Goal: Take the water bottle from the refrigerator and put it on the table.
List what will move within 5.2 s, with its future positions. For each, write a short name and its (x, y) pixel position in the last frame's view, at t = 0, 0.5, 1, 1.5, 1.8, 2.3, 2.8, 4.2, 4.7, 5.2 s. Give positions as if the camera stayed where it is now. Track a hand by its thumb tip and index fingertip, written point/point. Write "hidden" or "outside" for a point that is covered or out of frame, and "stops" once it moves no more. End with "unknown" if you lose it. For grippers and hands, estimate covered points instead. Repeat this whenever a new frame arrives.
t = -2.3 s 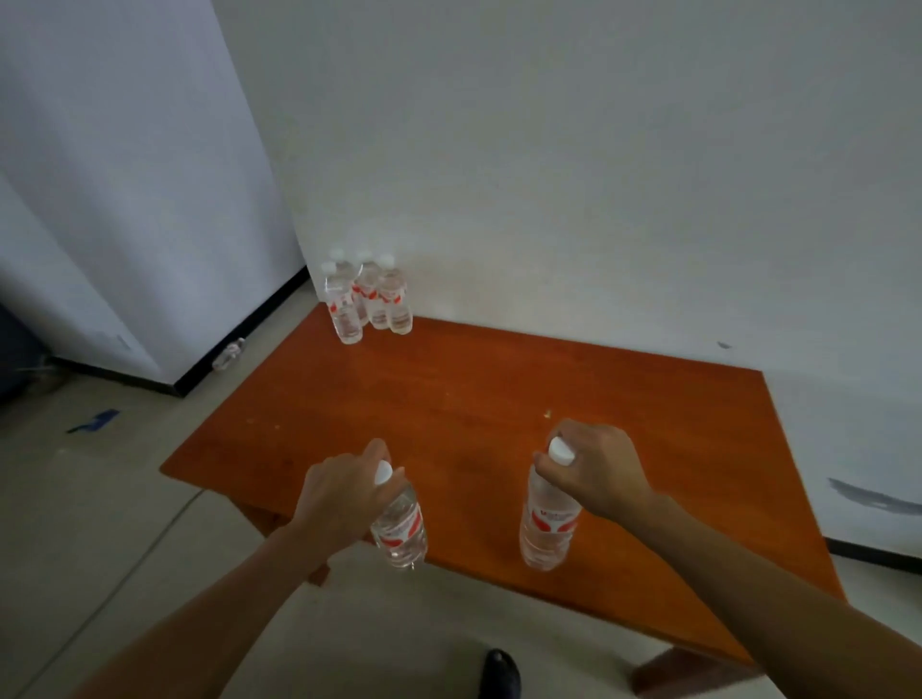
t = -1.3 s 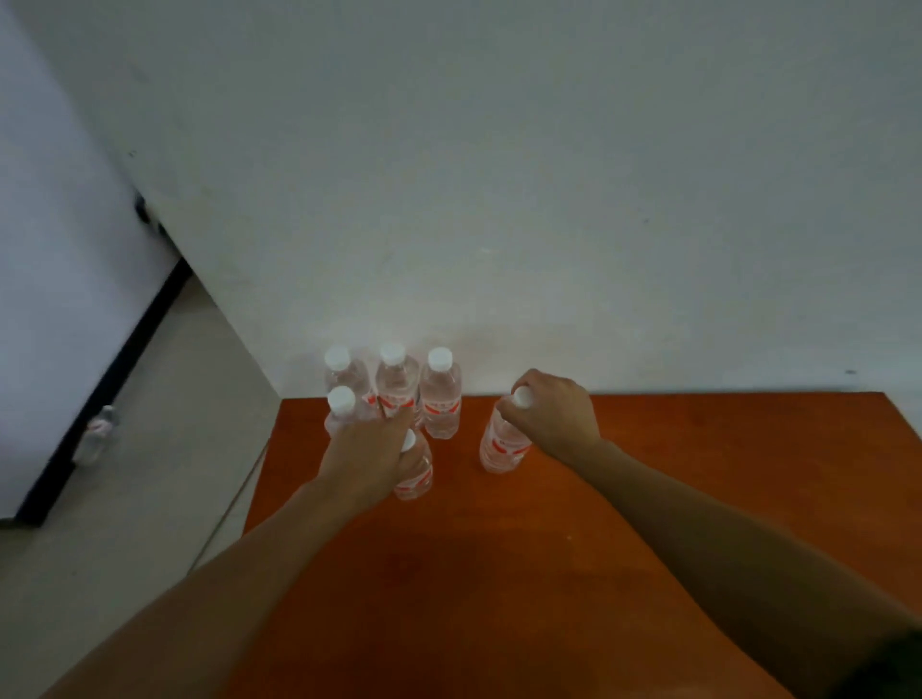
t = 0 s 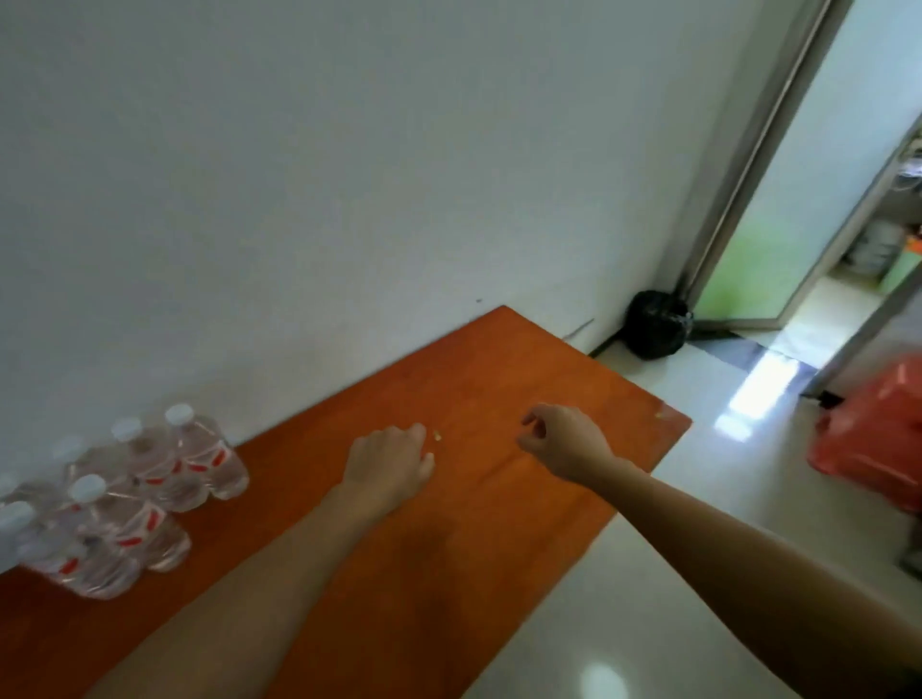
left hand: (436, 447)/(419, 441) (752, 470)/(733, 466) outside outside outside outside outside outside outside outside
right hand: (516, 431)/(520, 424) (897, 495)/(895, 488) outside outside outside outside outside outside outside outside

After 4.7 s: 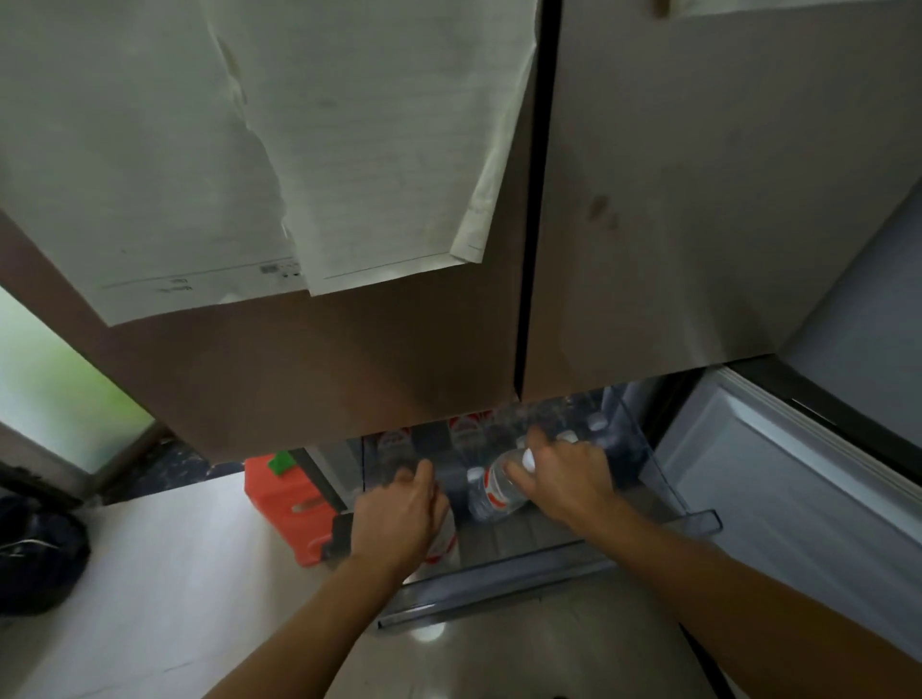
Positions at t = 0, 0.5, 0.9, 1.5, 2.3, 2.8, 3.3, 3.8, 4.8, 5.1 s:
clear water bottle with red label: (436, 533) (415, 532) outside hidden hidden hidden hidden hidden hidden hidden
clear water bottle with red label: (503, 484) (532, 503) (481, 635) hidden hidden hidden hidden hidden hidden hidden
left hand: (444, 492)/(425, 491) (422, 473)/(402, 467) outside unknown
right hand: (505, 460)/(537, 449) (520, 445)/(548, 443) (461, 534)/(488, 507) unknown

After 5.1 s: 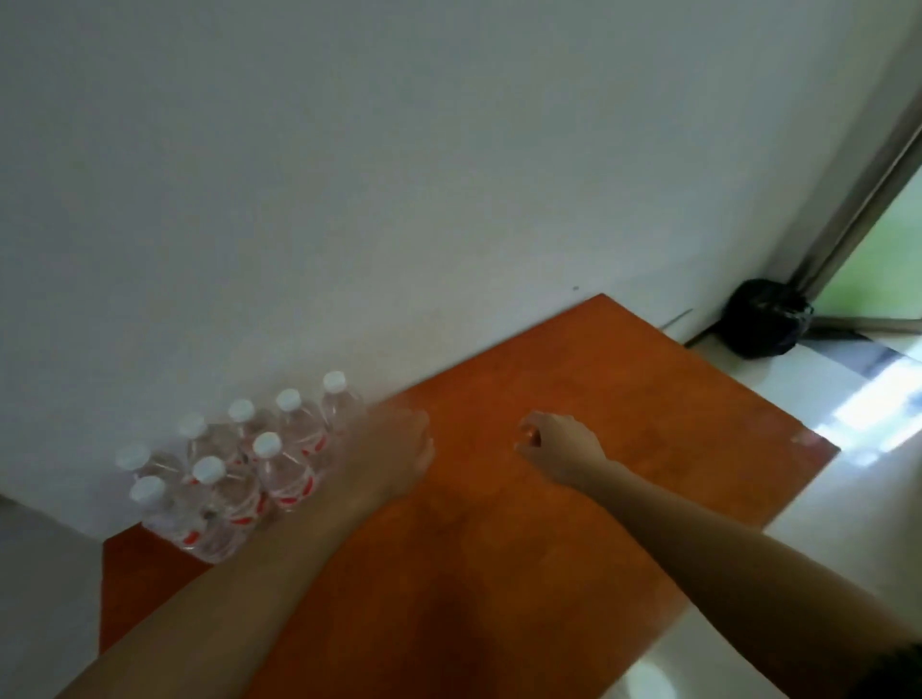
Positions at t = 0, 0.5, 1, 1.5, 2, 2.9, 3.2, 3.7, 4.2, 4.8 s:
left hand: (435, 433)/(423, 434) (913, 547)/(887, 540) outside outside outside outside outside outside outside outside
right hand: (516, 441)/(518, 424) outside outside outside outside outside outside outside outside outside

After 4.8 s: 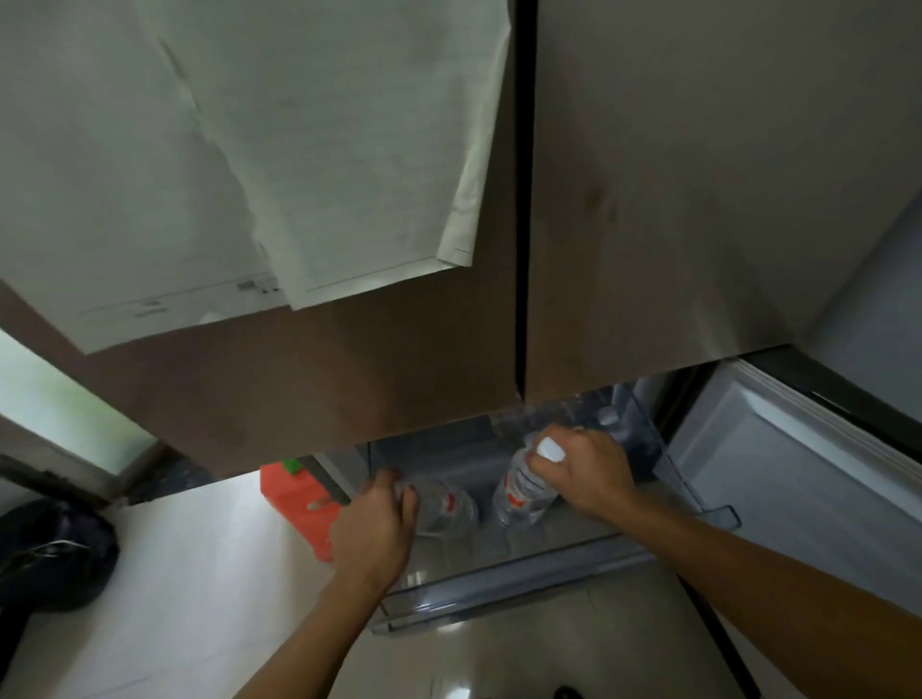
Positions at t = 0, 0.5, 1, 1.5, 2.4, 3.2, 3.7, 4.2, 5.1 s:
clear water bottle with red label: (438, 509) (463, 522) (371, 607) hidden hidden hidden hidden hidden hidden
clear water bottle with red label: (527, 486) (525, 494) (497, 541) outside hidden hidden hidden hidden hidden
left hand: (413, 482)/(403, 479) (469, 478)/(446, 465) (325, 589)/(279, 601) unknown
right hand: (528, 453)/(536, 441) (510, 457)/(535, 439) (460, 485)/(491, 463) outside unknown

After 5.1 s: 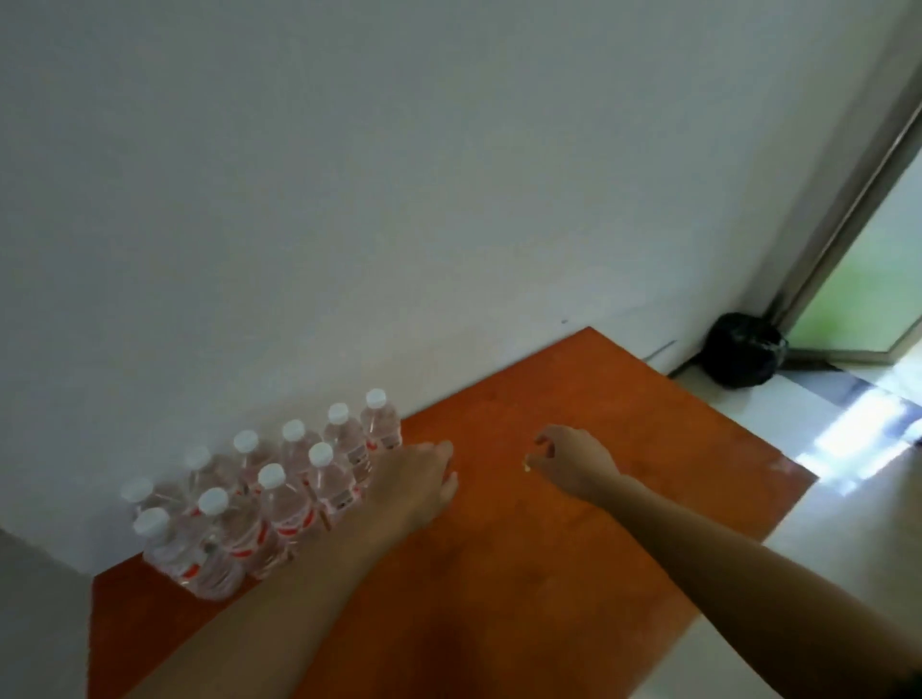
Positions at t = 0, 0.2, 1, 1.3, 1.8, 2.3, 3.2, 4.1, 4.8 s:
left hand: (459, 465)/(449, 461) (588, 484)/(572, 471) outside outside outside outside outside outside outside
right hand: (526, 452)/(534, 437) (667, 483)/(673, 471) outside outside outside outside outside outside outside

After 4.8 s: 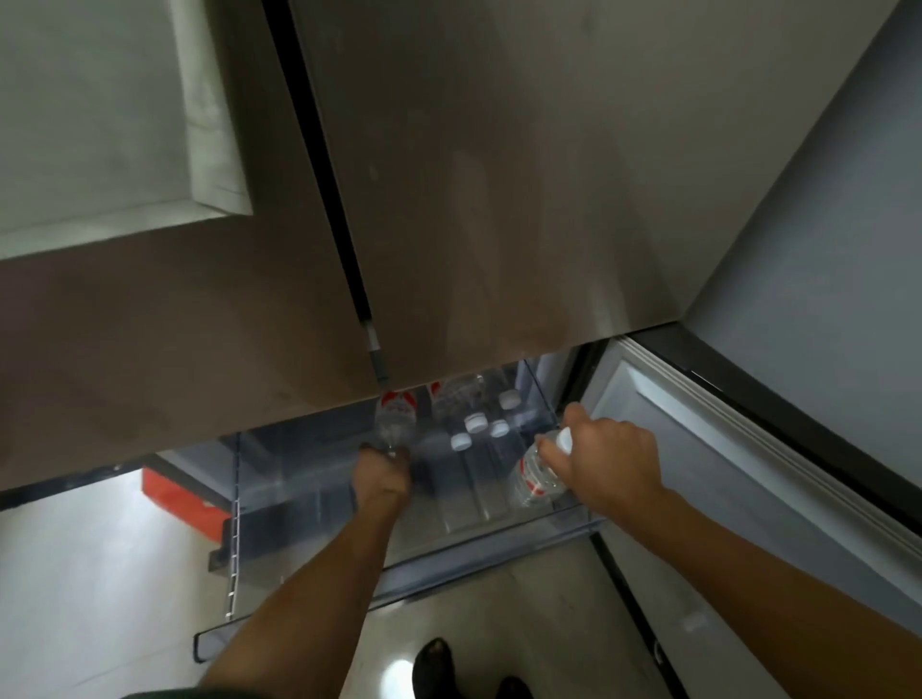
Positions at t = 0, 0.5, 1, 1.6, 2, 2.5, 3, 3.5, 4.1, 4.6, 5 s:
clear water bottle with red label: (395, 422) (386, 439) (388, 424) (342, 539) hidden hidden hidden hidden hidden hidden hidden
clear water bottle with red label: (542, 470) (550, 484) (566, 487) (524, 548) hidden hidden hidden hidden hidden hidden hidden
left hand: (402, 446)/(385, 455) (398, 457)/(385, 467) (408, 437)/(387, 440) (280, 509)/(264, 521) unknown
right hand: (538, 430)/(568, 412) (538, 439)/(564, 417) (549, 458)/(574, 430) (490, 448)/(527, 433) unknown

